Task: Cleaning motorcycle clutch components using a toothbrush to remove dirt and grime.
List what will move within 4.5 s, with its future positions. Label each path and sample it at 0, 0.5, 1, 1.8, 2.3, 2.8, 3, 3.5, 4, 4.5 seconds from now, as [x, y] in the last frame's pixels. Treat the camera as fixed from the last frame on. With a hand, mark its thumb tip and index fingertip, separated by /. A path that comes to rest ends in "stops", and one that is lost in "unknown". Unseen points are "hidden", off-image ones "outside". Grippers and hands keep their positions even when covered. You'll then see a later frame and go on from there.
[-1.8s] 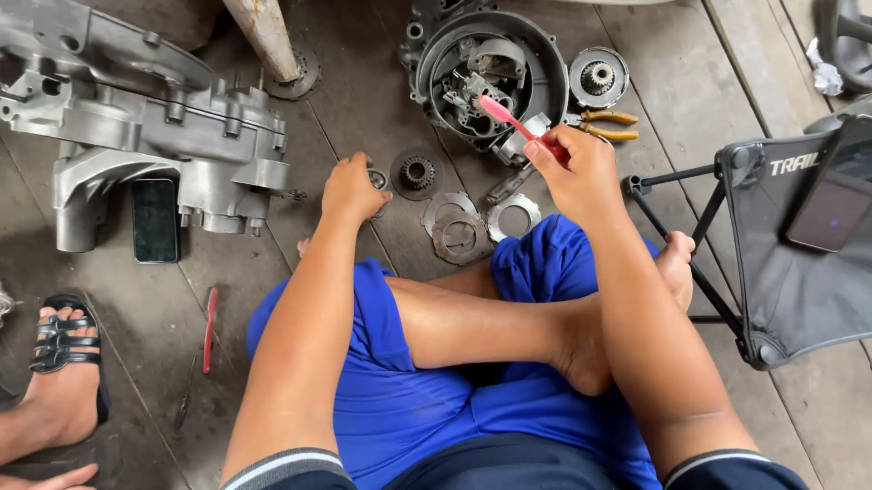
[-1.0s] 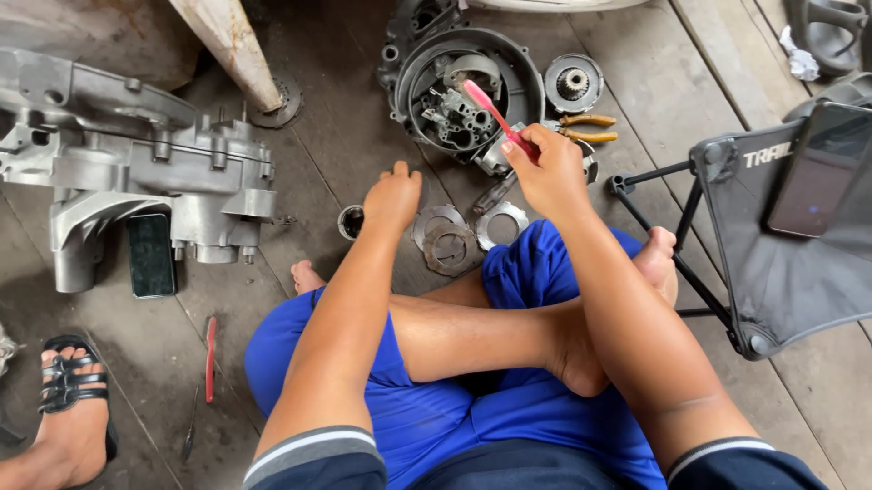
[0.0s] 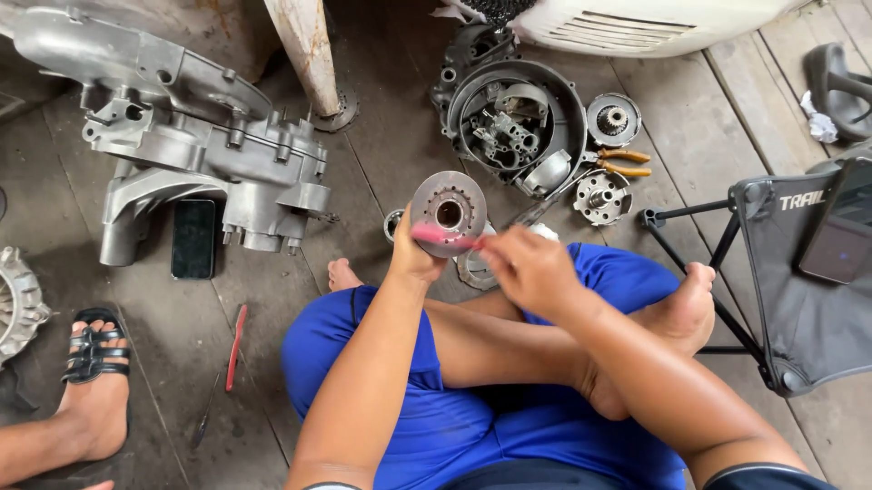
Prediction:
pink toothbrush: [466, 244] [471, 242] [475, 236] [499, 225] [469, 233] [470, 245] [477, 230] [482, 223] [467, 242] [480, 208]
round clutch hub gear: [448, 214] [457, 217] [461, 217] [420, 194] [417, 192] [419, 195] [421, 194] [417, 195] [422, 193] [441, 207]
left hand: [424, 198]/[438, 202] [444, 196]/[454, 209] [453, 201]/[462, 204] [431, 194]/[435, 202] [416, 183]/[419, 196] [407, 180]/[407, 197] [404, 181]/[405, 200] [400, 173]/[404, 196] [407, 182]/[415, 189] [441, 194]/[460, 206]
right hand: [478, 251]/[480, 248] [489, 254]/[494, 253] [489, 247]/[498, 251] [512, 239]/[519, 241] [486, 245]/[492, 244] [484, 257]/[492, 255] [491, 247]/[498, 247] [495, 240]/[500, 241] [480, 256]/[486, 257] [487, 220]/[497, 224]

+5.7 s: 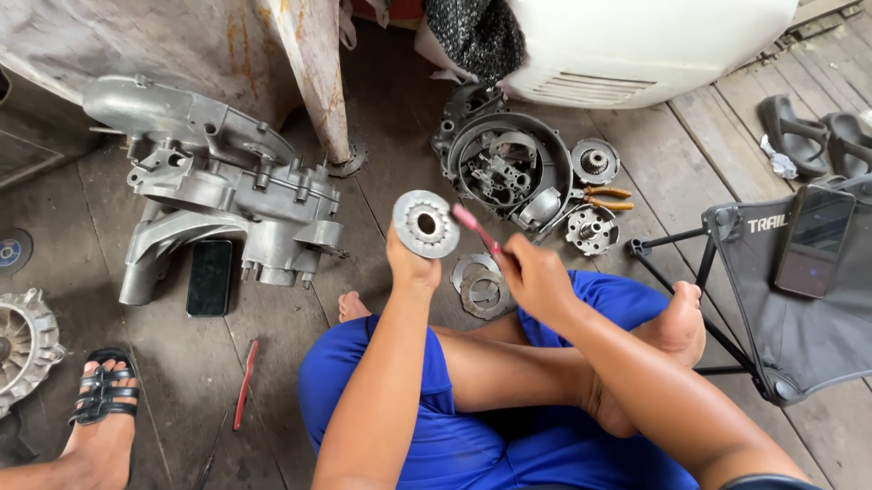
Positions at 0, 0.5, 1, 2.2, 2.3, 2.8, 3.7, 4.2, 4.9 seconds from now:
pink toothbrush: [489, 242] [469, 268] [475, 242] [479, 248] [463, 268] [473, 237] [477, 263] [472, 243] [482, 255]
round clutch hub gear: [426, 223] [433, 225] [449, 237] [426, 224] [434, 224] [444, 227] [423, 219] [455, 233] [431, 220]
left hand: [406, 214]/[419, 209] [417, 216]/[430, 215] [438, 228]/[451, 231] [404, 220]/[421, 221] [417, 217]/[434, 216] [430, 220]/[443, 217] [398, 214]/[415, 218] [447, 222]/[467, 223] [409, 220]/[423, 217]
right hand: [498, 255]/[509, 260] [481, 282]/[487, 284] [483, 257]/[490, 259] [487, 266]/[495, 267] [480, 281]/[485, 283] [484, 256]/[490, 256] [490, 282]/[496, 280] [483, 259]/[491, 262] [494, 273]/[502, 276]

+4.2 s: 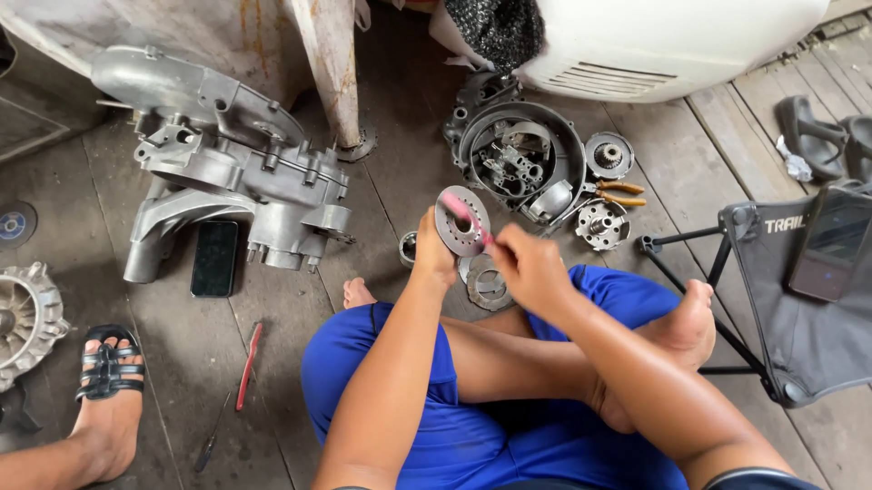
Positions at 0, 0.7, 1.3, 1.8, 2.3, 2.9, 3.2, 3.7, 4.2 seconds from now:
pink toothbrush: [481, 233] [491, 245] [494, 217] [477, 258] [491, 221] [473, 249] [476, 247] [485, 224] [494, 233]
round clutch hub gear: [463, 222] [439, 207] [462, 221] [434, 208] [458, 220] [448, 214] [438, 207] [462, 220] [442, 207]
left hand: [455, 210]/[475, 212] [416, 207]/[431, 204] [453, 208]/[471, 210] [412, 200]/[424, 202] [445, 207]/[462, 209] [429, 205]/[443, 208] [416, 200]/[431, 205] [440, 210]/[455, 211] [421, 200]/[436, 198]
right hand: [491, 249]/[499, 252] [502, 263]/[510, 267] [505, 235]/[512, 240] [493, 276]/[500, 275] [500, 237]/[507, 237] [485, 265]/[493, 266] [491, 265]/[498, 267] [494, 241]/[501, 242] [507, 252]/[513, 251]

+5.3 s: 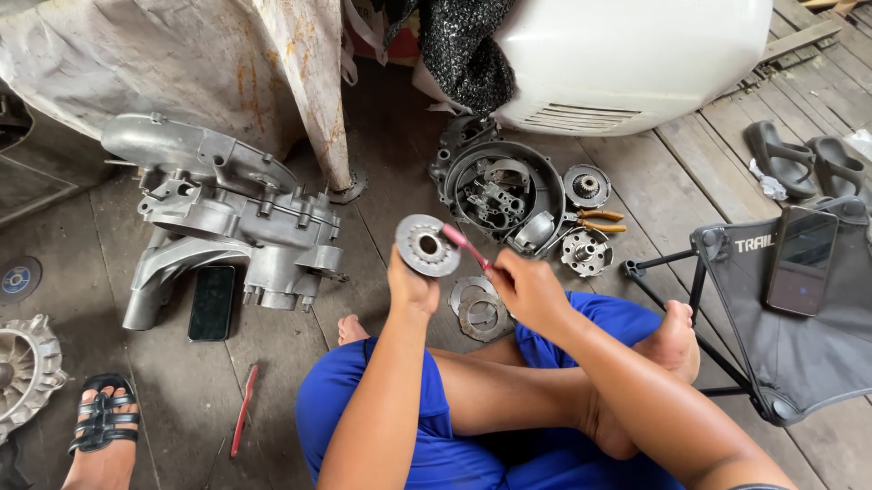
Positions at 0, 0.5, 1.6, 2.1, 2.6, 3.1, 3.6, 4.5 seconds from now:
pink toothbrush: [478, 257] [464, 274] [462, 277] [483, 244] [472, 281] [464, 265] [480, 252] [464, 282]
round clutch hub gear: [428, 245] [438, 246] [435, 249] [455, 259] [424, 244] [448, 253] [436, 250] [425, 244]
left hand: [412, 230]/[428, 228] [421, 236]/[435, 235] [413, 244]/[425, 241] [447, 248]/[468, 253] [402, 239]/[416, 237] [433, 241]/[454, 249] [418, 231]/[436, 228] [403, 237]/[418, 233]
right hand: [491, 274]/[498, 275] [477, 292]/[484, 291] [476, 294]/[484, 294] [492, 260]/[500, 261] [484, 297]/[491, 297] [479, 284]/[484, 286] [491, 268]/[499, 270] [480, 298]/[486, 300]

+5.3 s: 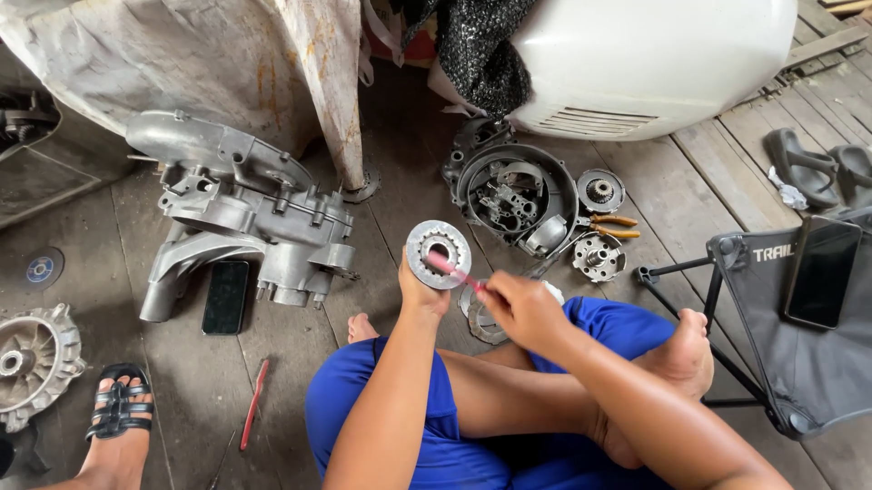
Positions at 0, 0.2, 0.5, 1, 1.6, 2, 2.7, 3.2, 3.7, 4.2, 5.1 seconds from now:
pink toothbrush: [469, 280] [476, 283] [487, 276] [490, 273] [490, 286] [488, 266] [491, 263] [492, 264] [475, 283] [497, 262] [470, 284]
round clutch hub gear: [439, 255] [432, 253] [429, 253] [429, 254] [437, 258] [432, 252] [443, 259] [447, 258] [458, 262] [449, 260] [443, 256]
left hand: [417, 243]/[426, 249] [410, 241]/[419, 246] [409, 238]/[419, 247] [407, 245]/[416, 248] [415, 244]/[426, 246] [411, 244]/[417, 250] [421, 251]/[431, 254] [432, 248]/[442, 250] [437, 245]/[452, 248] [427, 249]/[440, 251] [429, 246]/[440, 251]
right hand: [482, 296]/[490, 296] [490, 297]/[497, 300] [495, 288]/[504, 290] [500, 286]/[509, 288] [497, 298]/[502, 295] [498, 281]/[504, 279] [500, 277]/[508, 279] [503, 278]/[508, 284] [485, 299]/[494, 303] [505, 277]/[515, 282] [480, 299]/[489, 299]

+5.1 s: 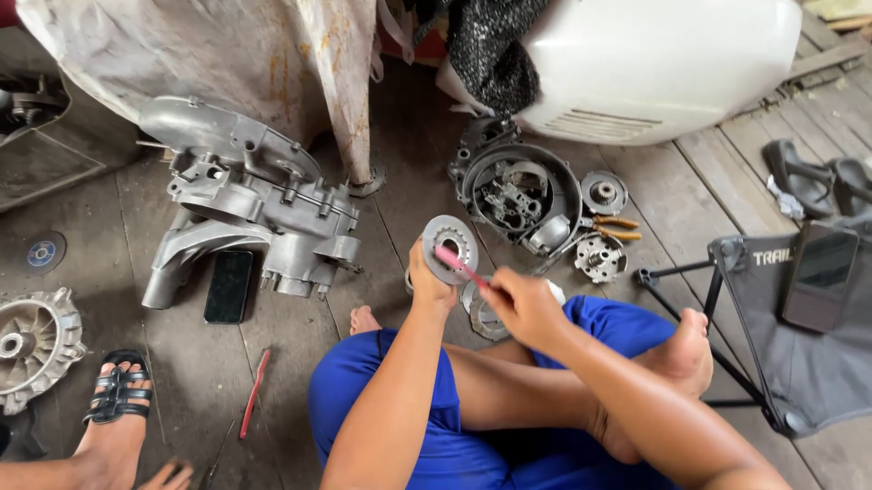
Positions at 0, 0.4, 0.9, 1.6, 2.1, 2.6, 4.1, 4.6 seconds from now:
pink toothbrush: [476, 278] [474, 266] [486, 271] [490, 261] [502, 271] [507, 252] [498, 282] [494, 289]
round clutch hub gear: [450, 249] [458, 252] [446, 247] [468, 254] [446, 239] [439, 240] [454, 250] [448, 247]
left hand: [435, 239]/[446, 244] [443, 240]/[459, 250] [429, 235]/[437, 239] [454, 234]/[468, 242] [419, 226]/[441, 222] [423, 237]/[426, 223] [430, 241]/[439, 247] [426, 239]/[432, 248]
right hand: [485, 292]/[494, 293] [484, 280]/[491, 284] [497, 289]/[506, 292] [495, 270]/[504, 278] [513, 288]/[522, 293] [517, 269]/[525, 271] [511, 288]/[512, 295] [503, 293]/[504, 301]

